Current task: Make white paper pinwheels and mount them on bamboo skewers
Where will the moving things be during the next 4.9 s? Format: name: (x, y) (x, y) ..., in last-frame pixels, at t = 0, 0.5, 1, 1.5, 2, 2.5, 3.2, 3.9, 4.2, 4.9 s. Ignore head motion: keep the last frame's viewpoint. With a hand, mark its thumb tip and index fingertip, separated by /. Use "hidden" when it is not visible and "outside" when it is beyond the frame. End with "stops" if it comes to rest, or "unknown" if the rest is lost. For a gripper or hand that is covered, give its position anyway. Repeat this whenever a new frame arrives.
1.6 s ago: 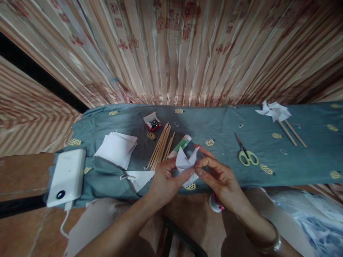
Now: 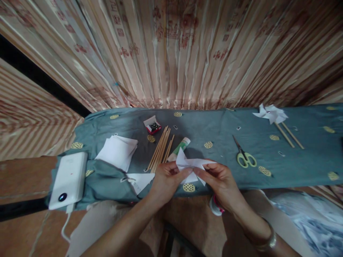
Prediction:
white paper pinwheel: (191, 168) (191, 168) (190, 167) (190, 167) (190, 166) (190, 167) (192, 168) (193, 171) (197, 166) (213, 162)
right hand: (194, 170)/(193, 168) (194, 169)/(193, 169) (192, 169)/(191, 168) (192, 168)/(191, 168) (193, 168)/(192, 169) (192, 170)/(191, 170) (194, 172)/(191, 171) (196, 173)/(193, 173) (200, 169)/(197, 167) (216, 164)/(210, 157)

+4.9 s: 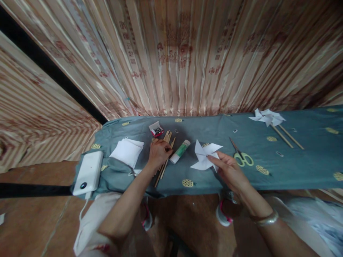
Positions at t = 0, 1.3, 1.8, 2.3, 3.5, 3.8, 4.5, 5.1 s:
white paper pinwheel: (206, 156) (206, 171) (195, 192) (193, 184) (191, 177) stops
bamboo skewer: hidden (190, 209) (189, 198) (189, 197) (188, 200) (188, 203) (192, 213) (194, 216)
left hand: (171, 150)/(170, 150) (190, 182)/(189, 188) (193, 192)/(192, 196) (190, 191)/(191, 200) (188, 189)/(191, 199) (190, 191)/(191, 192) (194, 199)/(191, 194) (193, 199)/(193, 195)
right hand: (207, 156)/(204, 153) (210, 172)/(206, 170) (199, 192)/(195, 192) (200, 183)/(195, 180) (194, 176)/(192, 177) (192, 173)/(192, 177) (192, 175)/(192, 176) (192, 175)/(191, 173)

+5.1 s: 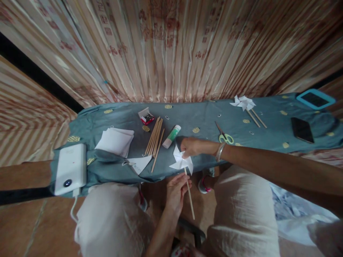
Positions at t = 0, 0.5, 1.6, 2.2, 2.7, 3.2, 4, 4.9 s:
white paper pinwheel: (182, 160) (182, 160) (183, 160) (183, 160) (183, 159) (182, 159) (178, 124) (176, 125)
bamboo skewer: (189, 190) (190, 189) (191, 188) (194, 187) (195, 186) (191, 189) (182, 151) (180, 150)
left hand: (189, 176)/(187, 174) (188, 175)/(190, 175) (190, 175)/(191, 176) (192, 174)/(193, 176) (192, 174)/(193, 176) (191, 176)/(190, 174) (186, 139)/(183, 140) (186, 143)/(181, 141)
right hand: (185, 158)/(184, 155) (184, 157)/(182, 155) (186, 159)/(185, 157) (186, 158)/(184, 157) (185, 159)/(184, 157) (180, 155)/(186, 156) (194, 125)/(187, 127) (187, 129)/(184, 130)

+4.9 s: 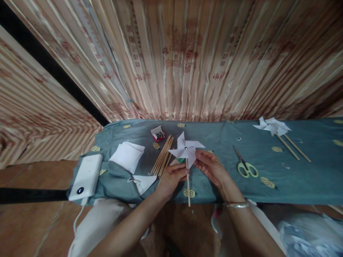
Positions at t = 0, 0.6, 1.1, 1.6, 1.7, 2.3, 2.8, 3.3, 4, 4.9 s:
white paper pinwheel: (186, 148) (189, 149) (189, 148) (188, 147) (188, 147) (193, 151) (192, 146) (191, 146) (193, 148) (195, 149)
right hand: (196, 155)/(194, 154) (204, 153)/(202, 154) (201, 155)/(201, 158) (193, 163)/(194, 161) (193, 164)/(194, 162) (207, 150)/(207, 153) (204, 153)/(204, 158) (196, 162)/(197, 164) (215, 148)/(213, 156) (206, 155)/(208, 159)

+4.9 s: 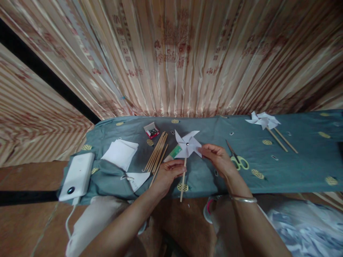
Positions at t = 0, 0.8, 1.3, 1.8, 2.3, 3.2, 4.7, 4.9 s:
right hand: (198, 149)/(200, 154) (189, 158)/(191, 159) (193, 155)/(195, 161) (201, 146)/(203, 146) (198, 151)/(200, 153) (188, 161)/(192, 162) (202, 148)/(203, 150) (201, 150)/(202, 152)

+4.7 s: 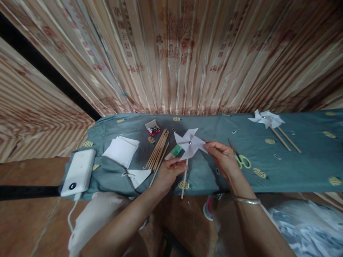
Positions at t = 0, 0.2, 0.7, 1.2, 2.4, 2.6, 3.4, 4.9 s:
right hand: (203, 146)/(205, 148) (202, 148)/(204, 150) (197, 152)/(199, 155) (193, 155)/(195, 156) (187, 158)/(188, 159) (186, 159)/(188, 162) (203, 147)/(205, 148) (188, 158)/(189, 160)

